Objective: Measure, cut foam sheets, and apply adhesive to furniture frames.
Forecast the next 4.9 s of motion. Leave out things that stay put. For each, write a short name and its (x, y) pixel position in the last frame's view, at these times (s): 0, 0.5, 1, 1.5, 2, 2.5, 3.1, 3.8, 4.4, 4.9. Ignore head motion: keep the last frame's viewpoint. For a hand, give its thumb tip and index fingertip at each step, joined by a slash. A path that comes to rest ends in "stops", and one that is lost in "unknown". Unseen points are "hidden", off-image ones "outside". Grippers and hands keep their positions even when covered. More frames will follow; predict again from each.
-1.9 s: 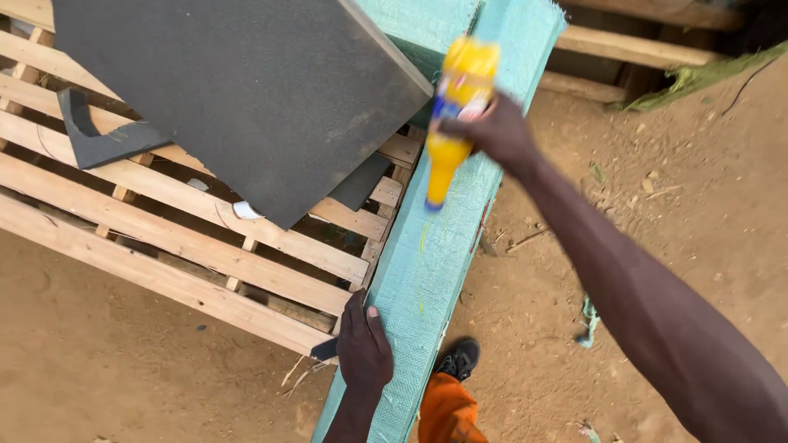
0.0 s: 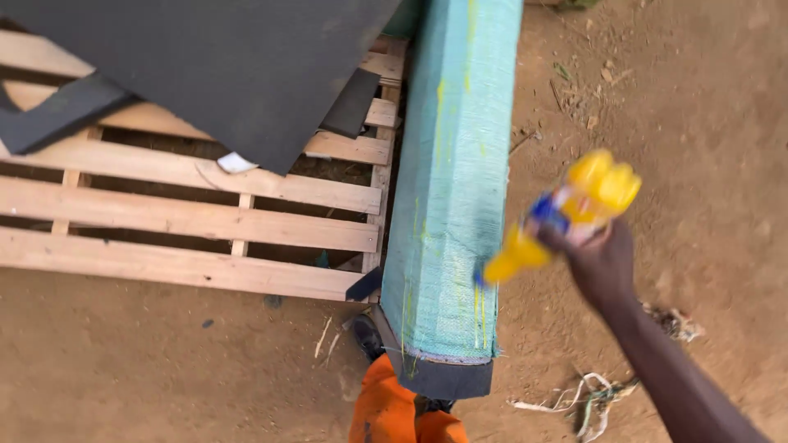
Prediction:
yellow plastic glue bottle with blue cap: (566, 215) (535, 258) (534, 75) (554, 151) outside outside outside outside outside (557, 125)
right hand: (531, 227)/(559, 201) (498, 252)/(518, 235) (518, 86)/(518, 76) (545, 144)/(541, 141) outside outside outside outside outside (553, 109)/(552, 113)

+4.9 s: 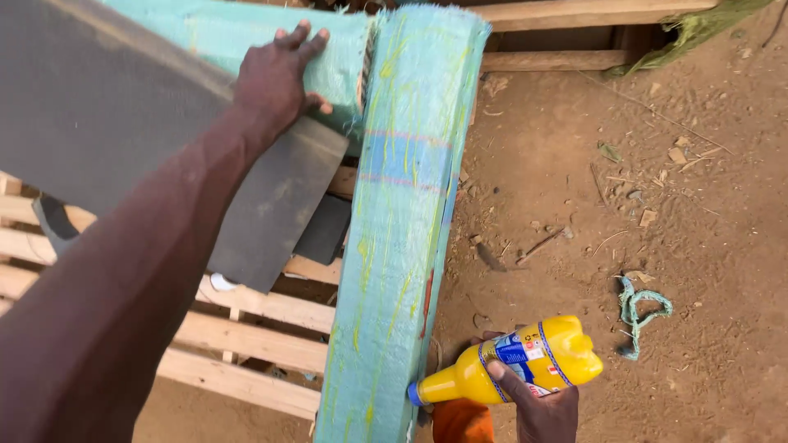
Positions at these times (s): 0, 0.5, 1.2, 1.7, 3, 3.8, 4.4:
yellow plastic glue bottle with blue cap: (515, 365) outside outside outside outside outside outside
right hand: (506, 353)/(521, 333) outside outside outside outside outside outside

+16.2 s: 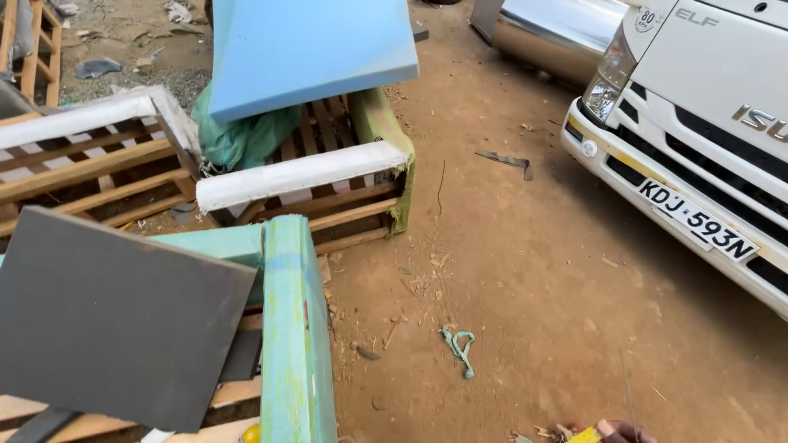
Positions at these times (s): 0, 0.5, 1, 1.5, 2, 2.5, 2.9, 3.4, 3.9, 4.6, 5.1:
yellow tape measure: hidden hidden (464, 161) (411, 82) (401, 87) (403, 82) (401, 80) (392, 84) (388, 86) (382, 55) (381, 64)
thin hacksaw blade: hidden hidden (477, 98) (393, 26) (365, 52) (369, 56) (362, 58) (350, 67) (344, 66) (336, 37) (334, 58)

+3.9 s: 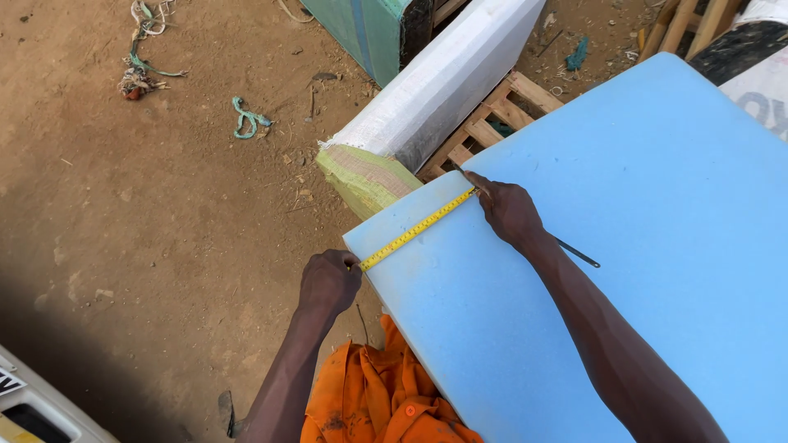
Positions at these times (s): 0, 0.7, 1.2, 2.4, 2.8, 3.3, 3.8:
yellow tape measure: (415, 230) (500, 341) (485, 316) (562, 425) (547, 403) outside outside
thin hacksaw blade: (527, 215) (636, 318) (599, 284) (698, 396) (687, 381) outside outside
left hand: (351, 266)/(356, 265) (442, 397)/(443, 386) (428, 374)/(436, 380) outside outside outside outside
right hand: (482, 193)/(467, 173) (572, 287)/(554, 266) (547, 255)/(533, 233) (634, 364)/(613, 340) (620, 349)/(602, 326) outside outside

